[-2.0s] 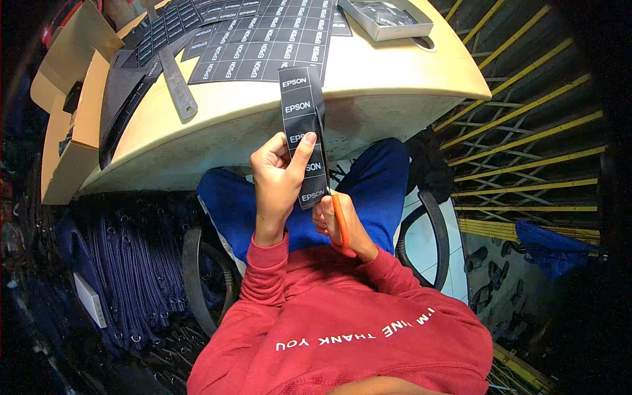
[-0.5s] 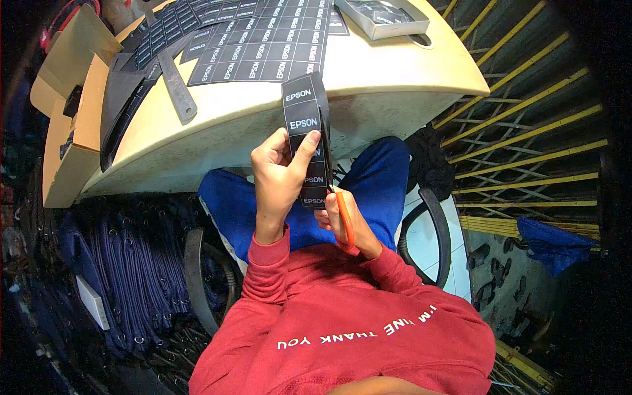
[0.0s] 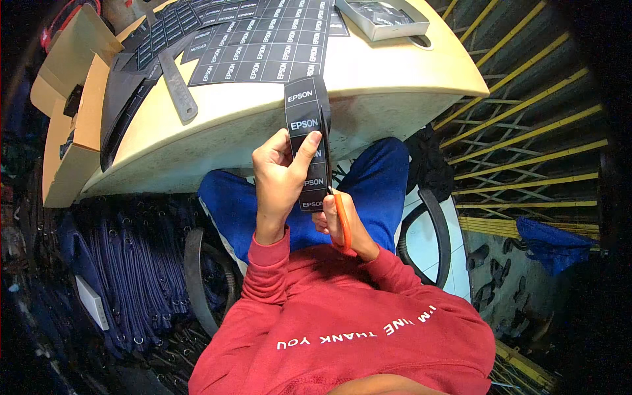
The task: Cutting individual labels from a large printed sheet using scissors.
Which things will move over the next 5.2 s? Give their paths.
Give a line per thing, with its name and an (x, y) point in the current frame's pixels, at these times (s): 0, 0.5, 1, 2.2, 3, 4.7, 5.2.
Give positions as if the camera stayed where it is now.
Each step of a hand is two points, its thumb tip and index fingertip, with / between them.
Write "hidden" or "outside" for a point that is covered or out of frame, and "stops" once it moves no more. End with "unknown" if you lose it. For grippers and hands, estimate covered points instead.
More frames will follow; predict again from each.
orange-handled scissors: (332, 192) (330, 191) (332, 193) (334, 190) (331, 192) (339, 191) (344, 178)
black EPSON label strip: (309, 144) (307, 144) (312, 152) (315, 156) (310, 157) (320, 170) (308, 159)
left hand: (317, 135)/(315, 140) (310, 122)/(308, 127) (316, 128)/(316, 131) (320, 138)/(316, 146) (308, 120)/(308, 126) (326, 144)/(324, 148) (317, 141)/(304, 125)
right hand: (329, 197)/(314, 206) (326, 194)/(316, 210) (332, 204)/(308, 194) (333, 200)/(315, 204) (326, 203)/(308, 200) (332, 202)/(315, 201) (340, 193)/(332, 207)

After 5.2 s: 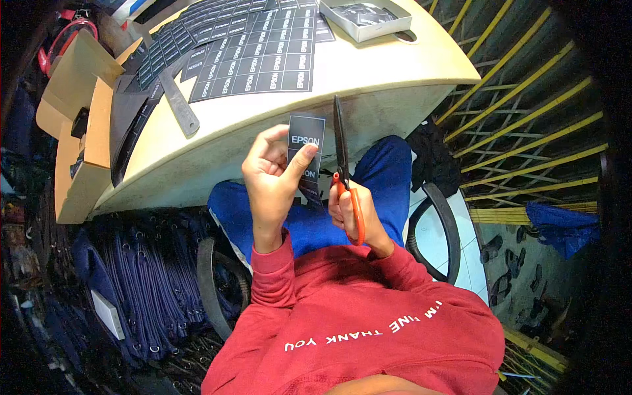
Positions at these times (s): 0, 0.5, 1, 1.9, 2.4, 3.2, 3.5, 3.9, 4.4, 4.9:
orange-handled scissors: (344, 177) (349, 175) (360, 186) (335, 191) (328, 196) stops
black EPSON label strip: (305, 161) (293, 167) (251, 164) (246, 182) (252, 189) (255, 191) stops
left hand: (312, 143)/(298, 129) (300, 173)/(293, 143) (262, 187)/(250, 139) (253, 207)/(253, 152) (250, 218)/(257, 162) (252, 218)/(261, 163) (252, 219)/(261, 165) stops
right hand: (340, 191)/(335, 206) (344, 194)/(346, 202) (369, 230)/(375, 200) (350, 230)/(360, 210) (339, 227)/(367, 208) (336, 228)/(368, 211) (337, 229)/(366, 212) (339, 231)/(357, 214) (336, 226)/(364, 212) (331, 221)/(364, 212)

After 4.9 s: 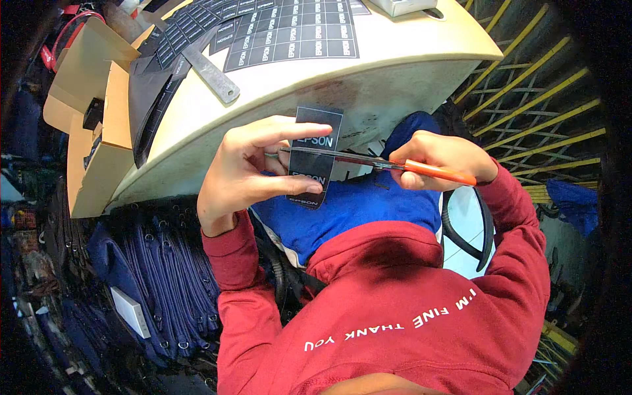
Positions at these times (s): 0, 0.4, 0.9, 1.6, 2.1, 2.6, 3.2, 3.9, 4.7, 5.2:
orange-handled scissors: (383, 164) (384, 164) (397, 95) outside (366, 68) (351, 91) (376, 155) (387, 171) (379, 172) (378, 172)
black EPSON label strip: (313, 159) (309, 176) (309, 164) (321, 168) (314, 145) (308, 114) (286, 145) (314, 166) stops
single black EPSON label: hidden (317, 127) (312, 109) outside hidden hidden hidden hidden hidden hidden
left hand: (311, 192)/(320, 129) (308, 189)/(316, 128) (314, 169)/(319, 109) (328, 174)/(328, 122) (314, 137)/(290, 103) (316, 136)/(308, 102) (292, 161)/(281, 103) (310, 194)/(319, 134) (308, 199)/(319, 141) (309, 199)/(320, 141)
right hand: (394, 185)/(418, 178) (392, 186)/(419, 177) (388, 124)/(397, 132) outside (354, 110)/(352, 95) (320, 129)/(329, 117) (385, 191)/(377, 170) (405, 196)/(405, 188) (399, 197)/(411, 183) (398, 195)/(410, 183)

